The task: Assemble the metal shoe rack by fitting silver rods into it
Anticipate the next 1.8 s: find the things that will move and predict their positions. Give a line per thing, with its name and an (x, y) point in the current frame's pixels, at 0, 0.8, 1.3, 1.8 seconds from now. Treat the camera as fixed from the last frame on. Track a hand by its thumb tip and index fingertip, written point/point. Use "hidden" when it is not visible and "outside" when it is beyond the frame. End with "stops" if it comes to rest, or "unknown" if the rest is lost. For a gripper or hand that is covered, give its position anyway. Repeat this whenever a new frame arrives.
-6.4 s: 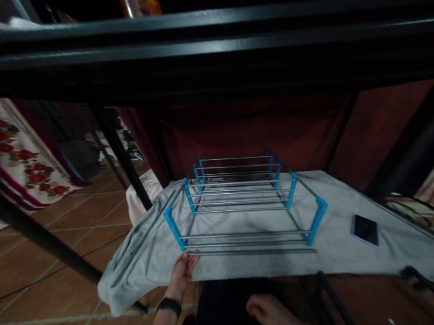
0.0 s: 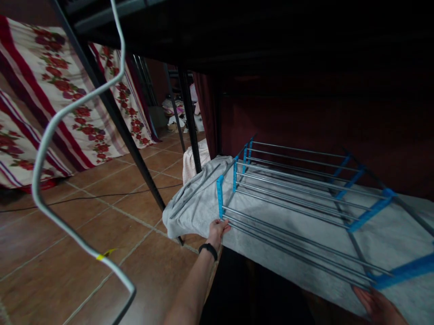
silver metal rod: (288, 255) (286, 249) (282, 246) (282, 247)

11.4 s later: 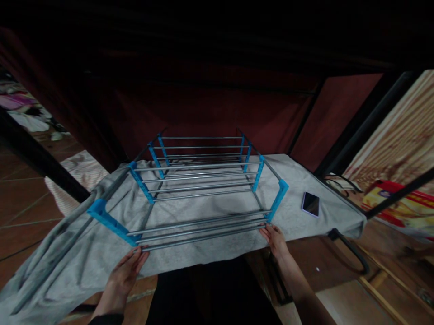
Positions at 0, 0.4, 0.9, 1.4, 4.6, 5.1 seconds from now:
silver metal rod: (207, 237) (206, 238) (212, 241) (213, 242) (219, 241) (219, 239)
left hand: (142, 252)/(140, 248) (141, 253)/(138, 250) (141, 256)/(138, 253) (145, 256)/(137, 255) (155, 249)/(147, 256) (156, 249)/(149, 255)

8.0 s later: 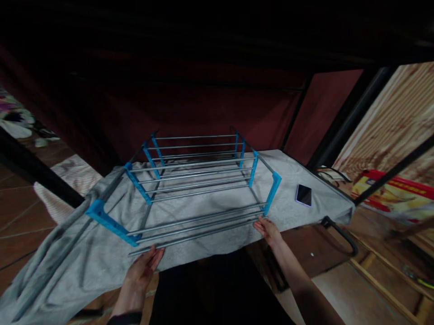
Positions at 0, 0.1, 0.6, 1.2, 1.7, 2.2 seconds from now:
silver metal rod: (203, 235) (204, 235) (202, 235) (217, 236) stops
left hand: (156, 253)/(153, 248) (156, 252)/(154, 249) (158, 250)/(156, 248) (155, 248)/(150, 253) (149, 248)/(139, 257) (150, 252)/(141, 254)

